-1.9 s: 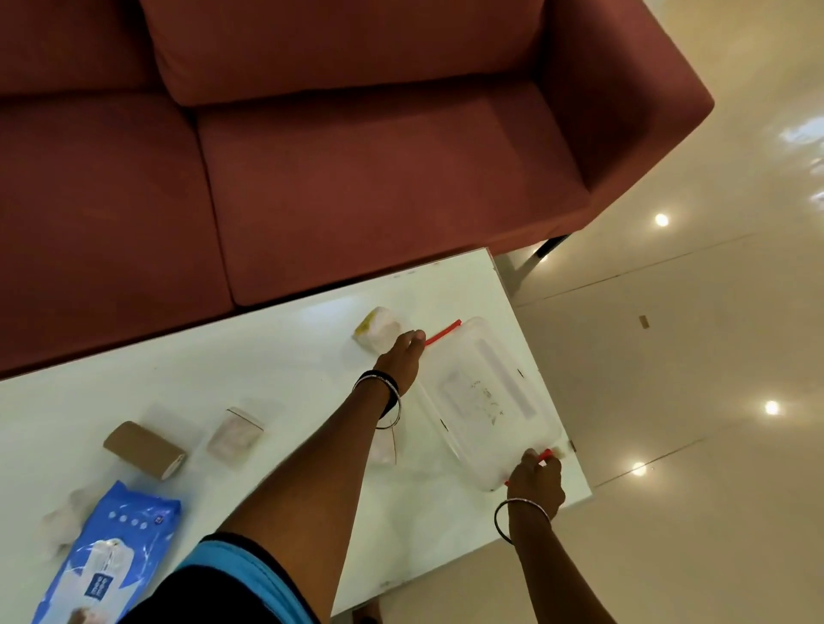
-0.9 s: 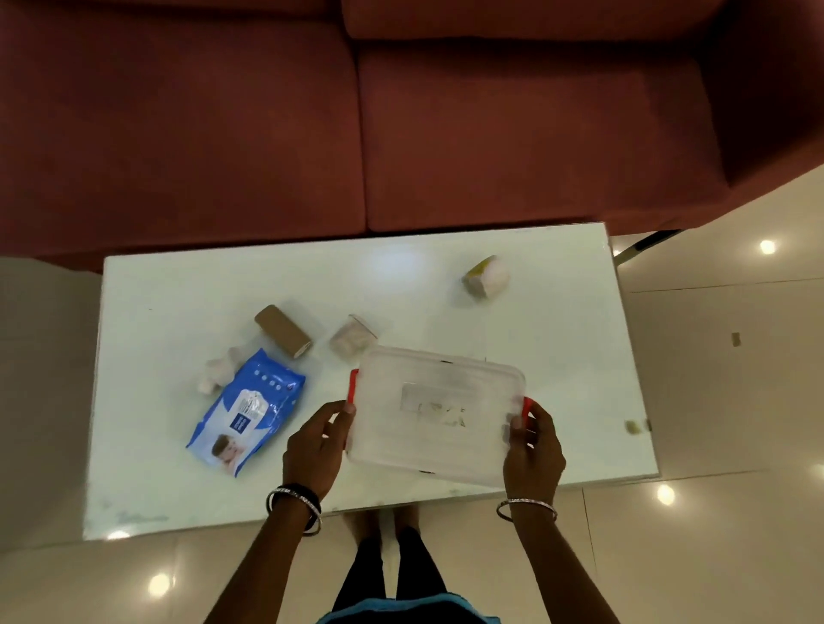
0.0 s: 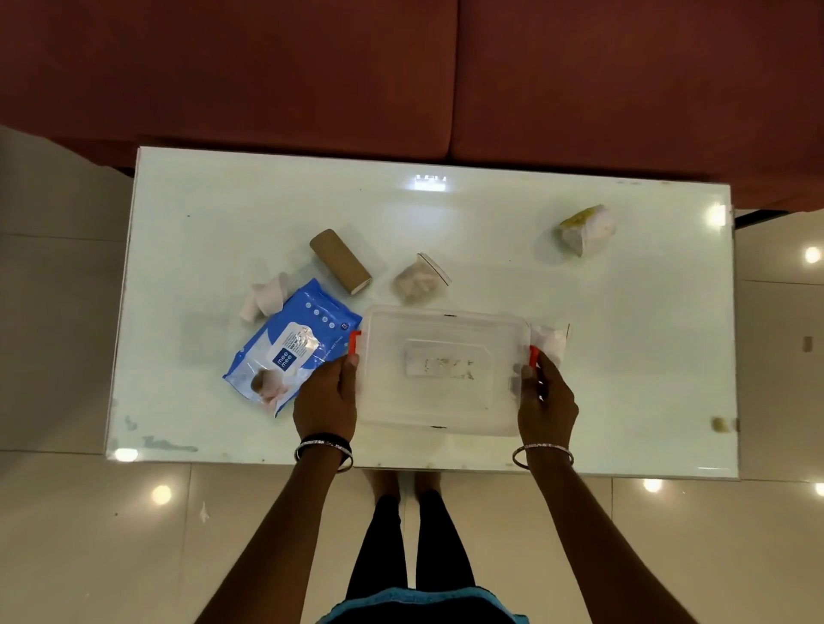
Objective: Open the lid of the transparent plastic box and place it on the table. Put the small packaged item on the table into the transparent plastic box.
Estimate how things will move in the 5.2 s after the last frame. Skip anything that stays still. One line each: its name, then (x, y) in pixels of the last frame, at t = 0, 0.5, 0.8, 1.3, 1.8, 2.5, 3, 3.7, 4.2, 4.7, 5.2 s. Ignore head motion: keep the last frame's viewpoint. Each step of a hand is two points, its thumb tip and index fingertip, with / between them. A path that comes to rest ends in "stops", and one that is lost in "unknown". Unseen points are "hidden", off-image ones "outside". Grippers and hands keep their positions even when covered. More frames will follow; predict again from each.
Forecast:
transparent plastic lid: (443, 369) (444, 369) (443, 371) (446, 374) (446, 373) (559, 437) (693, 388) (629, 353) (623, 344) stops
small zip bag of cotton: (420, 279) (420, 279) (420, 279) (420, 279) (420, 279) (420, 279) (420, 279) (420, 279) (420, 279) (427, 278) (419, 257)
small zip bag of white cotton: (551, 342) (551, 342) (551, 342) (551, 342) (551, 342) (551, 342) (551, 342) (551, 342) (551, 342) (556, 331) (532, 316)
left hand: (349, 359)/(352, 375) (348, 358)/(351, 362) (352, 362)/(360, 362) (351, 360)/(359, 369) (352, 359)/(353, 375) (350, 362)/(355, 364) (365, 341)/(363, 337) (370, 343)/(360, 331) (365, 312)/(363, 310) (429, 272)/(411, 256) (431, 252)/(405, 258)
right hand: (531, 368)/(533, 348) (543, 374)/(536, 357) (536, 378)/(532, 375) (345, 394)/(354, 333) (343, 391)/(360, 326) (538, 485)/(575, 413) (705, 439)/(743, 427) (641, 449)/(622, 429) (557, 342)/(571, 377) (542, 321)/(558, 336) (527, 313)/(541, 305)

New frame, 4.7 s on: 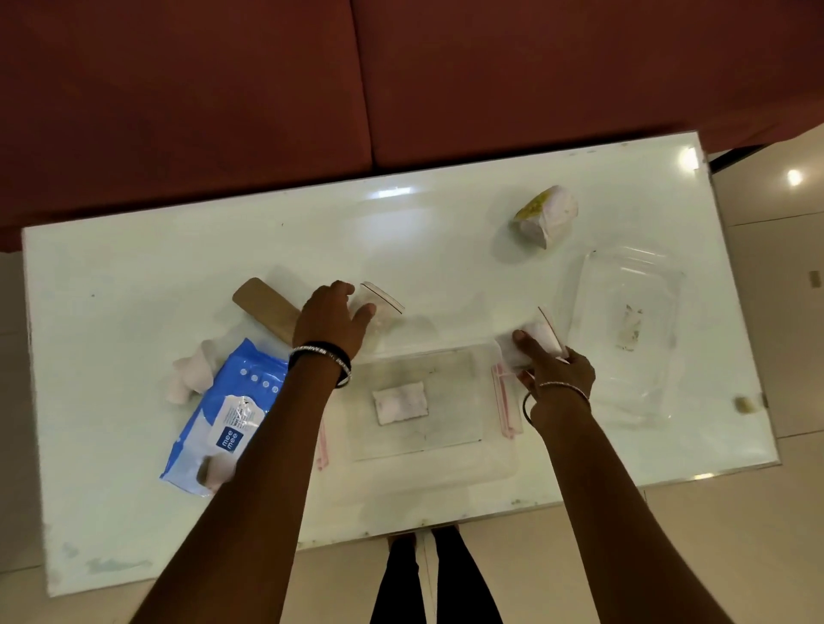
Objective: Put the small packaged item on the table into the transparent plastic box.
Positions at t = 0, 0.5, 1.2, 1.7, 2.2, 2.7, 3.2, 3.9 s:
small zip bag of cotton: (375, 310) (355, 293) (305, 412) (326, 425) (406, 399) (396, 393) stops
small zip bag of white cotton: (534, 341) (492, 343) (363, 392) stops
brown bandage roll: (268, 309) (268, 309) (268, 309) (268, 309) (268, 309) (268, 309) (269, 311) (290, 300)
left hand: (373, 305)/(351, 290) (366, 285)/(337, 298) (302, 412)/(296, 398) (329, 419)/(306, 406) (317, 427)/(315, 418) (313, 436)/(308, 419) (268, 308)/(254, 320) (300, 298)/(287, 302)
right hand: (515, 334)/(539, 345) (484, 343)/(502, 327) (355, 389)/(374, 382) (371, 382)/(383, 390) (401, 404)/(411, 396) (398, 381)/(408, 386) (391, 378)/(398, 391) (562, 234)/(561, 240)

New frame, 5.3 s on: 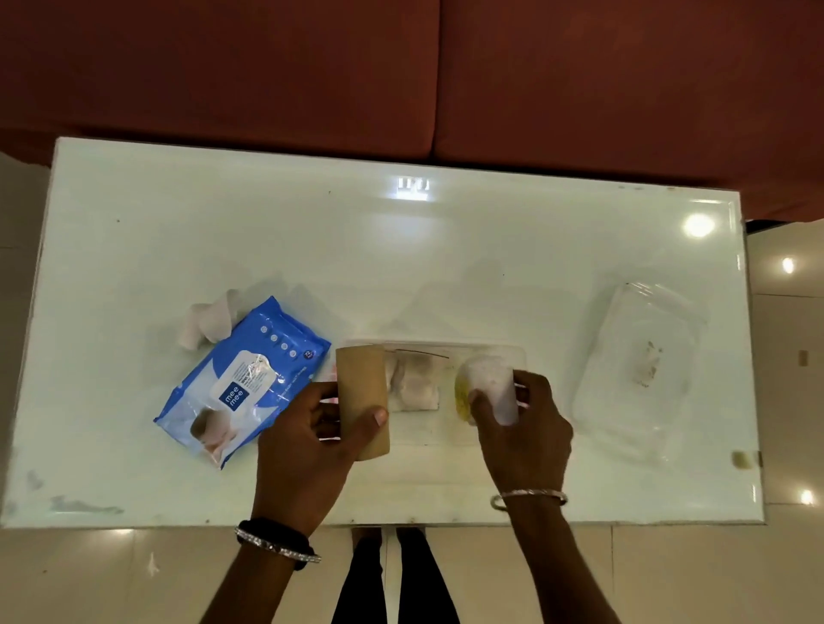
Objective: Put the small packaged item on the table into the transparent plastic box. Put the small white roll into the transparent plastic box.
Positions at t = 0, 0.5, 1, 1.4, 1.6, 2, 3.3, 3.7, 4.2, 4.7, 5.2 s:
brown bandage roll: (363, 401) (341, 420) (392, 449) (402, 429) (390, 426) (399, 427) stops
white roll in yellow-labelled wrapper: (487, 390) (456, 366) (451, 376) stops
small white gauze roll: (209, 320) (209, 320) (209, 320) (209, 320) (209, 320) (209, 320) (207, 350) (260, 393) (317, 411) (320, 426) (333, 420)
left hand: (383, 413)/(356, 391) (359, 432)/(327, 402) (391, 460)/(392, 411) (343, 445)/(318, 396) (342, 445)/(317, 399) (272, 401)/(270, 395) (204, 376)/(174, 339) (246, 439)/(231, 369) (308, 442)/(296, 392) (310, 452)/(303, 404) (316, 438)/(320, 392)
right hand: (475, 390)/(510, 372) (445, 370)/(480, 363) (391, 442)/(402, 413) (417, 418)/(425, 408) (410, 419)/(429, 408) (402, 390)/(418, 404) (204, 297)/(215, 287) (275, 372)/(268, 336) (361, 362)/(355, 347) (331, 442)/(322, 395) (338, 450)/(341, 390)

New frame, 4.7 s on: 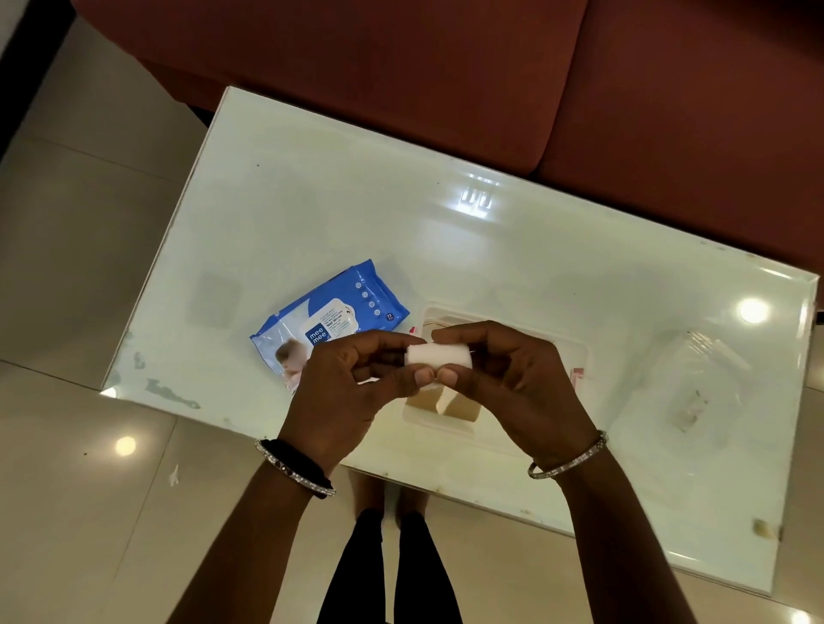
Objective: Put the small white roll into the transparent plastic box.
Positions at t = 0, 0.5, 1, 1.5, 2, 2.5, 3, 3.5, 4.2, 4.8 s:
small white gauze roll: (438, 358) (443, 358) (450, 353) (453, 361) (441, 371) (440, 367) (441, 377) (440, 393) (448, 390) (459, 393)
left hand: (429, 375)/(424, 338) (429, 368)/(426, 338) (434, 394)/(436, 360) (426, 390)/(428, 359) (431, 377)/(434, 352) (432, 367)/(433, 346) (435, 384)/(436, 357) (428, 385)/(434, 371) (439, 387)/(445, 369) (446, 392)/(450, 378)
right hand: (446, 372)/(440, 336) (452, 378)/(454, 337) (465, 361)/(465, 339) (461, 375)/(467, 347) (454, 400)/(463, 356) (452, 416)/(463, 358) (451, 385)/(448, 358) (449, 412)/(450, 375) (455, 405)/(455, 369) (469, 405)/(466, 373)

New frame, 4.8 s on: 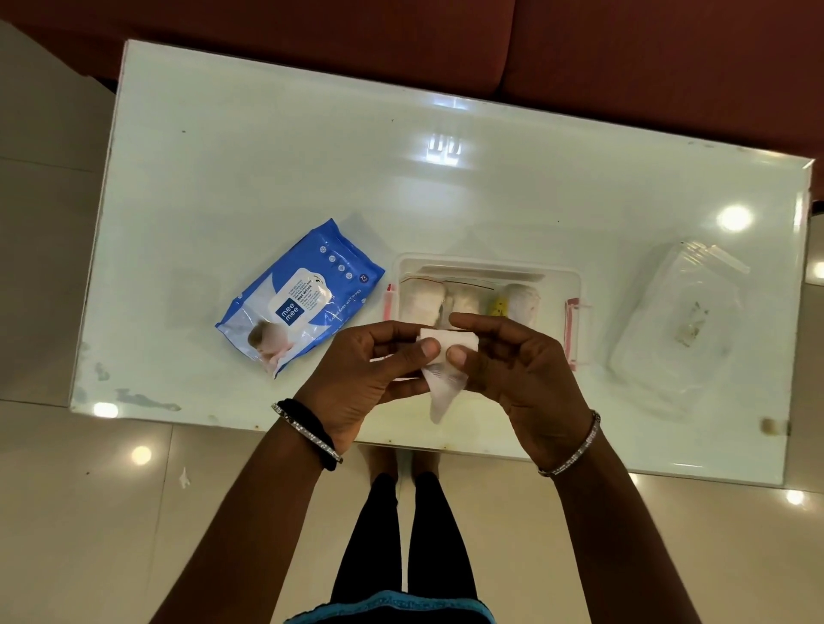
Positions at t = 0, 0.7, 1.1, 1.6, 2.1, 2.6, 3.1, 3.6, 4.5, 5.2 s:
small white gauze roll: (448, 345) (478, 304) (513, 294) (527, 289) (524, 284) (515, 289) (489, 310) (478, 324) (473, 339) (470, 352)
left hand: (433, 347)/(437, 331) (490, 338)/(470, 296) (461, 344)/(488, 319) (540, 373)/(498, 334) (482, 329)/(480, 315) (443, 358)/(469, 347) (494, 293)/(498, 286) (483, 328)/(474, 305) (465, 338)/(466, 316) (463, 358)/(462, 335)
right hand: (460, 356)/(453, 322) (483, 322)/(492, 288) (515, 311)/(528, 284) (536, 301)/(542, 281) (538, 291)/(534, 277) (525, 300)/(529, 277) (491, 330)/(500, 291) (505, 325)/(496, 304) (499, 318)/(478, 316) (491, 343)/(473, 335)

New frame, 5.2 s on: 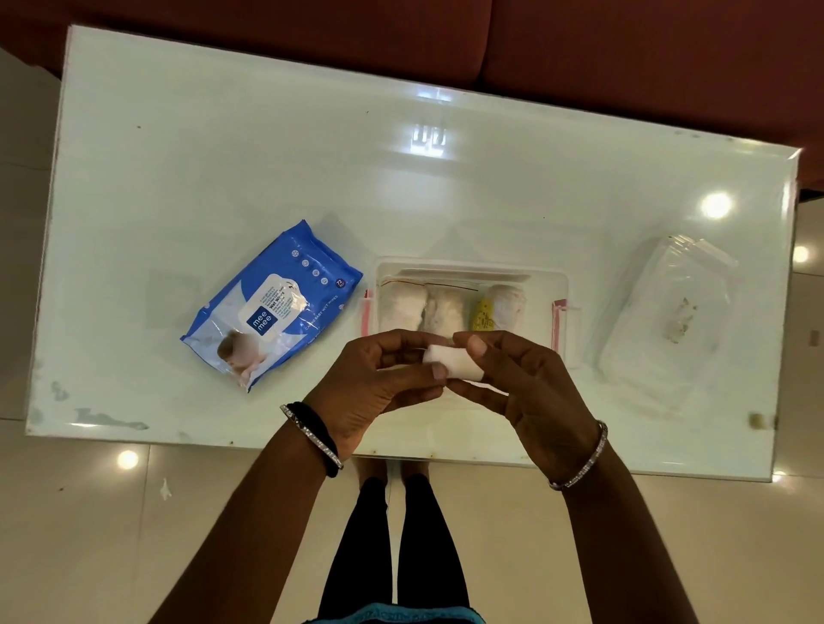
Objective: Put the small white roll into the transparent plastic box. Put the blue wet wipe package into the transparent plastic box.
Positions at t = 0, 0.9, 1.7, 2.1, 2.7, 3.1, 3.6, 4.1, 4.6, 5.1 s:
small white gauze roll: (453, 362) (480, 353) hidden hidden hidden hidden hidden hidden hidden hidden
blue wet wipe package: (272, 305) (272, 305) (272, 305) (264, 310) (250, 307) (253, 327) (457, 353) (466, 337) (460, 332) (465, 322)
left hand: (445, 370)/(444, 343) (386, 361)/(390, 323) (249, 345)/(249, 334) (211, 362)/(216, 359) (192, 349)/(210, 340) (142, 342)/(165, 356) (343, 319)/(352, 344) (392, 305)/(382, 293) (464, 358)/(457, 301) (458, 355)/(457, 294)
right hand: (474, 353)/(456, 343) (478, 353)/(500, 354) (401, 303)/(397, 307) (302, 238)/(305, 215) (292, 220)/(302, 232) (343, 251)/(339, 265) (556, 328)/(543, 338) (553, 318)/(544, 319) (519, 335)/(553, 292) (455, 347)/(500, 302)

